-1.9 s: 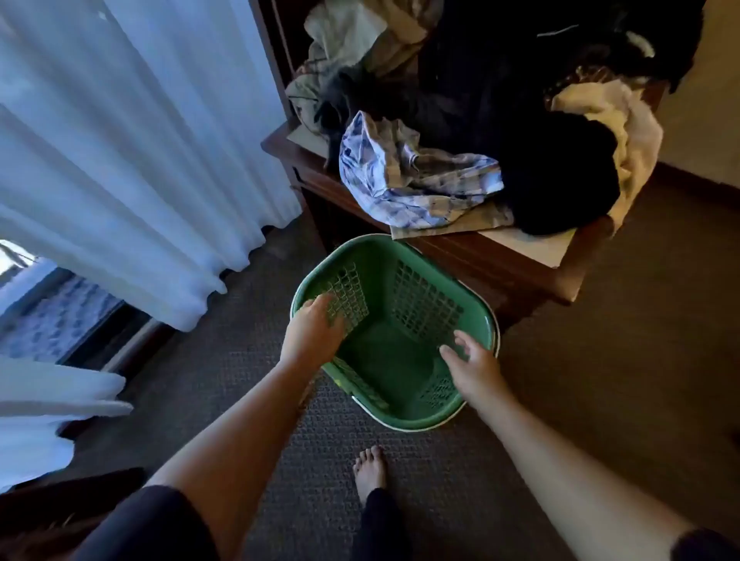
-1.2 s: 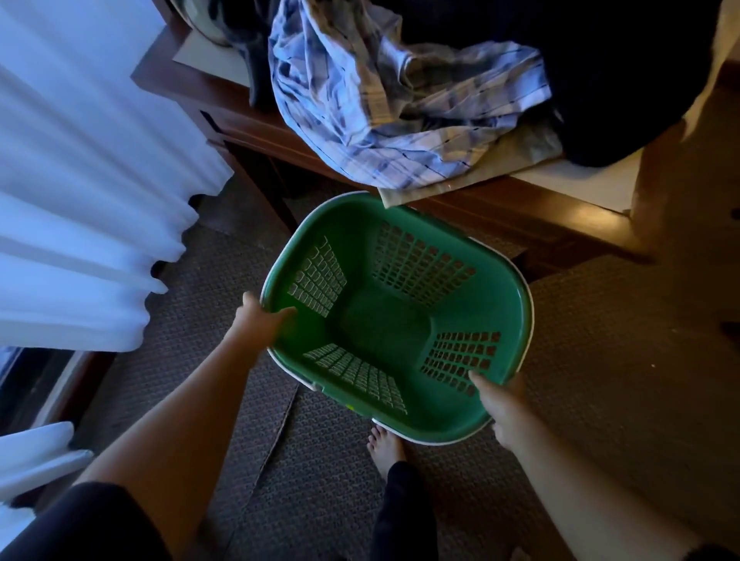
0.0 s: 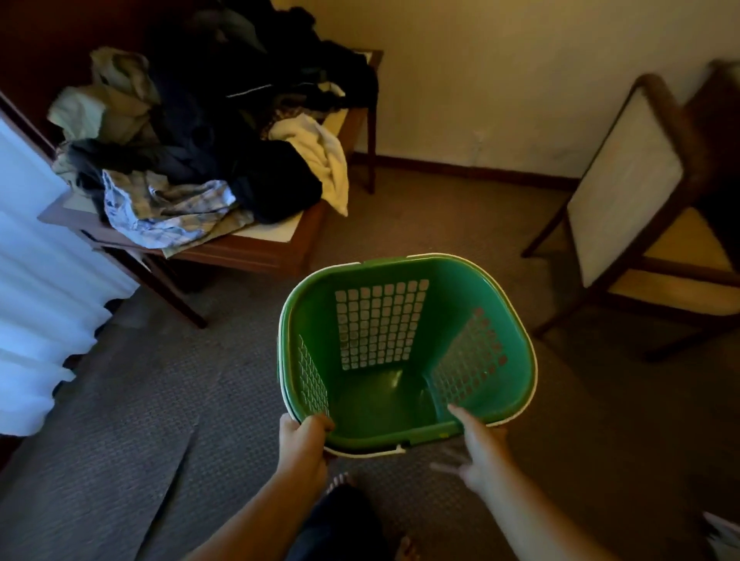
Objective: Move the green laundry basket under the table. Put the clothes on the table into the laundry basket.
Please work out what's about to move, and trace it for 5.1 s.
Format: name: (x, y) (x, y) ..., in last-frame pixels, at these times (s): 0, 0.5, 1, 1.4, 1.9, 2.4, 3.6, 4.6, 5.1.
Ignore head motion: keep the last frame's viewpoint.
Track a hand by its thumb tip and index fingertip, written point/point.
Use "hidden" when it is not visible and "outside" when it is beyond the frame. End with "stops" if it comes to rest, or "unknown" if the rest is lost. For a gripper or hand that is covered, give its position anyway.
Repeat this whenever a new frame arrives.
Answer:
green laundry basket: (402, 353) (427, 270) (406, 232) (391, 242) (382, 265) (388, 254) stops
cream white cloth: (318, 156) (318, 156) (318, 156) (318, 156) (318, 156) (318, 156) (333, 114) (344, 85) (397, 52)
left hand: (331, 436)/(316, 414) (387, 323)/(372, 331) (424, 285)/(403, 289) (411, 287)/(391, 289) (402, 318)/(390, 328) (418, 267)/(388, 271) (338, 115)/(310, 104) (352, 114)/(346, 109) (386, 117)/(389, 126)
right hand: (443, 409)/(465, 418) (478, 291)/(486, 293) (454, 226)/(452, 226) (434, 238)/(428, 238) (429, 258)/(427, 257) (433, 244)/(424, 236) (345, 94)/(327, 86) (341, 118)/(315, 111) (369, 90)/(364, 94)

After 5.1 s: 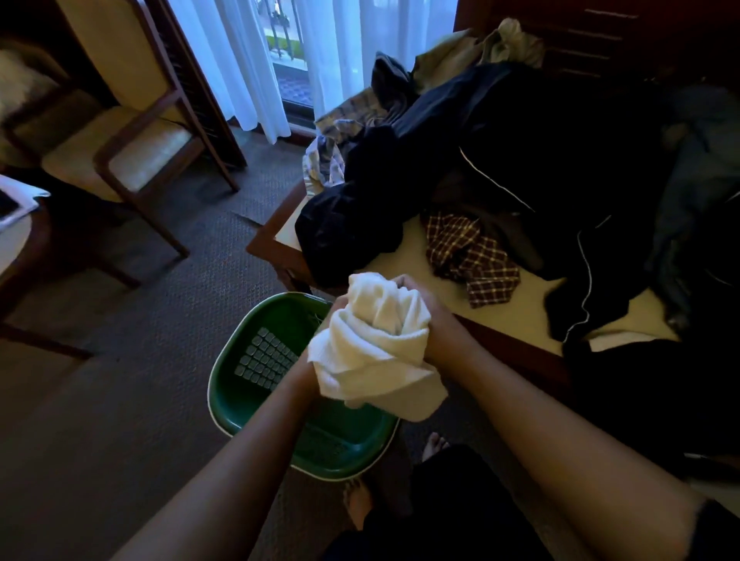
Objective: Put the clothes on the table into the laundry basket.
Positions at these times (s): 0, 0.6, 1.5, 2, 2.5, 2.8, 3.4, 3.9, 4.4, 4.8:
cream white cloth: (372, 345) (339, 347) (375, 365) stops
maroon checked garment: (471, 257) (471, 257) (459, 254) (418, 258) (405, 304) (400, 291) (347, 353) (263, 346) (282, 396) (307, 410)
dark brown garment: (497, 226) (497, 226) (497, 226) (497, 226) (497, 226) (497, 226) (497, 226) (497, 226) (497, 226) (378, 281)
left hand: (367, 357)/(365, 367) (328, 349)/(312, 319) (365, 329)/(360, 300) (381, 270)/(392, 283) (397, 288)/(403, 252) (376, 338)/(401, 296) (333, 394)/(356, 358) (247, 359)/(226, 324) (281, 381)/(281, 339) (307, 352)/(306, 314)
right hand: (381, 311)/(385, 306) (421, 278)/(444, 233) (436, 271)/(457, 247) (424, 273)/(421, 267) (432, 250)/(420, 230) (423, 239)/(438, 203) (395, 306)/(385, 269) (324, 351)/(334, 321) (346, 370)/(350, 332) (352, 333)/(374, 280)

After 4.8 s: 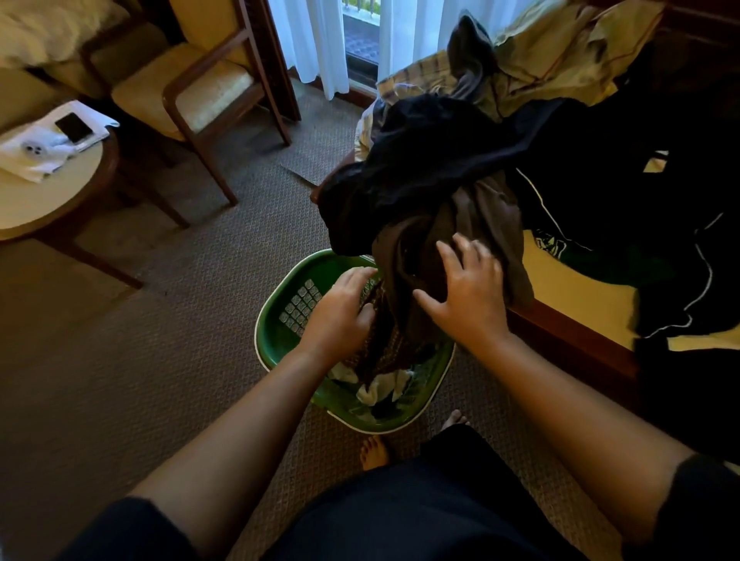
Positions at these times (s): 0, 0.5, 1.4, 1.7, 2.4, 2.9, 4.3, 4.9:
dark brown garment: (451, 243) (417, 262) (343, 307) (354, 292) (370, 324) (394, 355) stops
black jacket with white piping: (555, 179) (555, 179) (555, 179) (555, 179) (555, 179) (555, 179) (589, 225) (586, 257)
left hand: (370, 304)/(373, 266) (396, 227)/(388, 232) (334, 320)/(334, 283) (334, 288)/(316, 265) (350, 314)/(347, 284) (454, 293)/(457, 262) (511, 219)/(502, 201) (550, 284)/(595, 210)
right hand: (418, 292)/(447, 241) (429, 290)/(421, 269) (414, 257)/(414, 239) (387, 264)/(404, 250) (403, 321)/(426, 274) (491, 304)/(510, 266) (596, 238)/(597, 163) (584, 241)/(577, 217)

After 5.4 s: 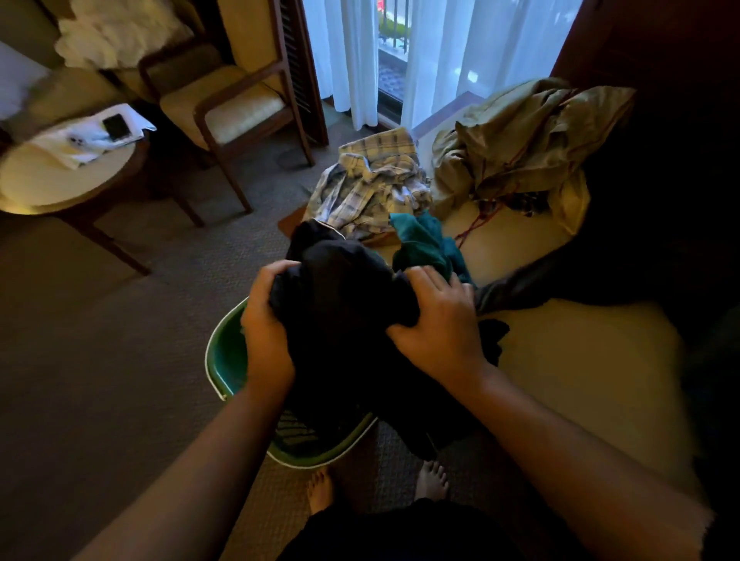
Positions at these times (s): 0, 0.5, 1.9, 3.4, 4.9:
black jacket with white piping: (353, 330) (264, 345) (335, 312) hidden hidden
light blue plaid shirt: (368, 187) (368, 187) (369, 188) (355, 192) (181, 303)
khaki garment with red drawstring: (526, 139) (526, 139) (526, 139) (452, 217) (291, 332)
left hand: (308, 286)/(307, 274) (225, 316)/(225, 285) (416, 195)/(389, 140) (378, 203)/(379, 175) (176, 331)/(164, 311)
right hand: (390, 317)/(402, 287) (279, 358)/(299, 303) (429, 199)/(438, 162) (446, 194)/(436, 136) (237, 303)/(254, 278)

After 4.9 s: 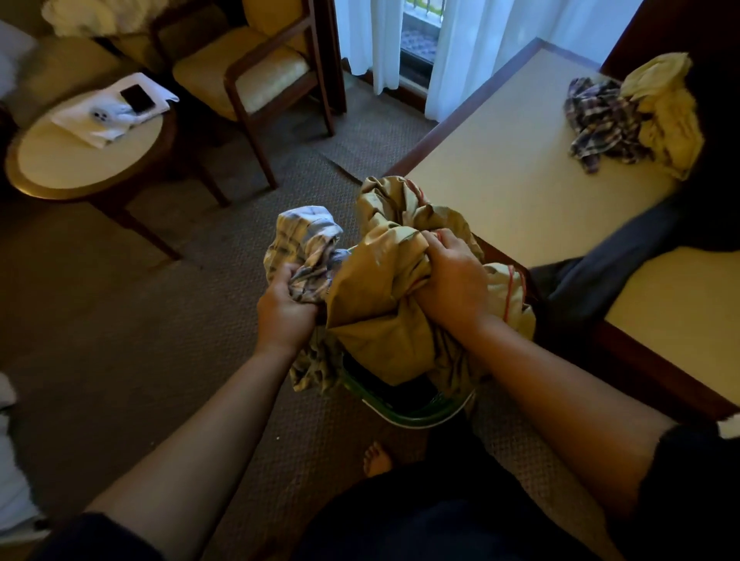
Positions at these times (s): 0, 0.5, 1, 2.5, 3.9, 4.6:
light blue plaid shirt: (303, 272) (329, 304) (383, 299) (406, 347) stops
khaki garment with red drawstring: (410, 295) (407, 368) stops
yellow garment: (668, 110) (668, 110) (668, 110) (668, 110) (643, 98) (541, 193)
purple plaid garment: (604, 119) (604, 119) (604, 119) (604, 119) (497, 138) (433, 211)
left hand: (327, 296)/(313, 277) (331, 329)/(323, 295) (399, 296)/(362, 258) (631, 119)/(633, 82) (524, 126)/(508, 104) (489, 238)/(477, 204)
right hand: (405, 261)/(415, 234) (418, 336)/(412, 293) (411, 325)/(418, 265) (646, 143)/(664, 102) (635, 109)/(644, 92) (524, 245)/(525, 202)

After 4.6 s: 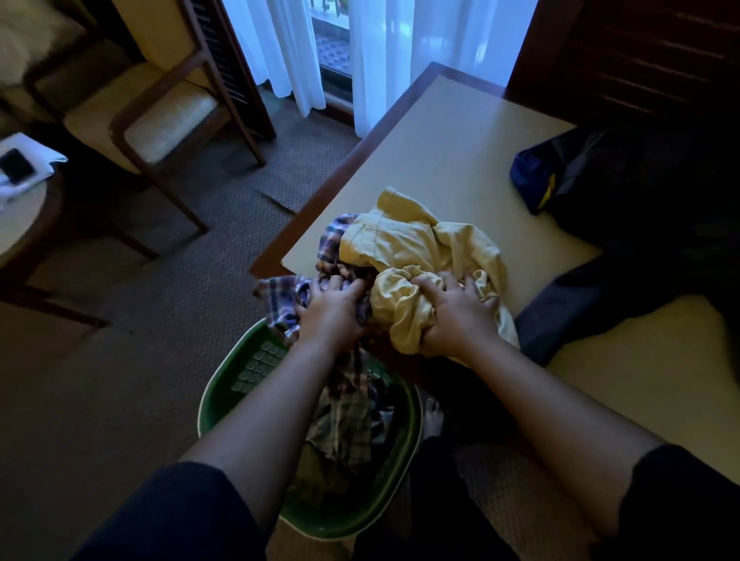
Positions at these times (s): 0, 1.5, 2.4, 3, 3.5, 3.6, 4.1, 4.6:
yellow garment: (425, 272) (303, 398) (310, 413) (360, 426) stops
purple plaid garment: (318, 295) (203, 389) (232, 402) (307, 376) (326, 401) stops
dark grey trousers: (584, 301) (584, 301) (584, 301) (584, 301) (584, 301) (584, 301) (584, 301) (545, 300)
left hand: (379, 326)/(365, 283) (162, 469)/(158, 439) (180, 501)/(172, 466) (249, 456)/(227, 398) (251, 463)/(252, 416) (272, 454)/(278, 404) (497, 354)/(527, 305) (557, 346)/(556, 301)
right hand: (415, 334)/(413, 279) (260, 487)/(285, 428) (264, 499)/(270, 420) (301, 455)/(310, 392) (312, 471)/(317, 412) (319, 469)/(326, 407) (531, 397)/(564, 335) (669, 280)/(680, 242)

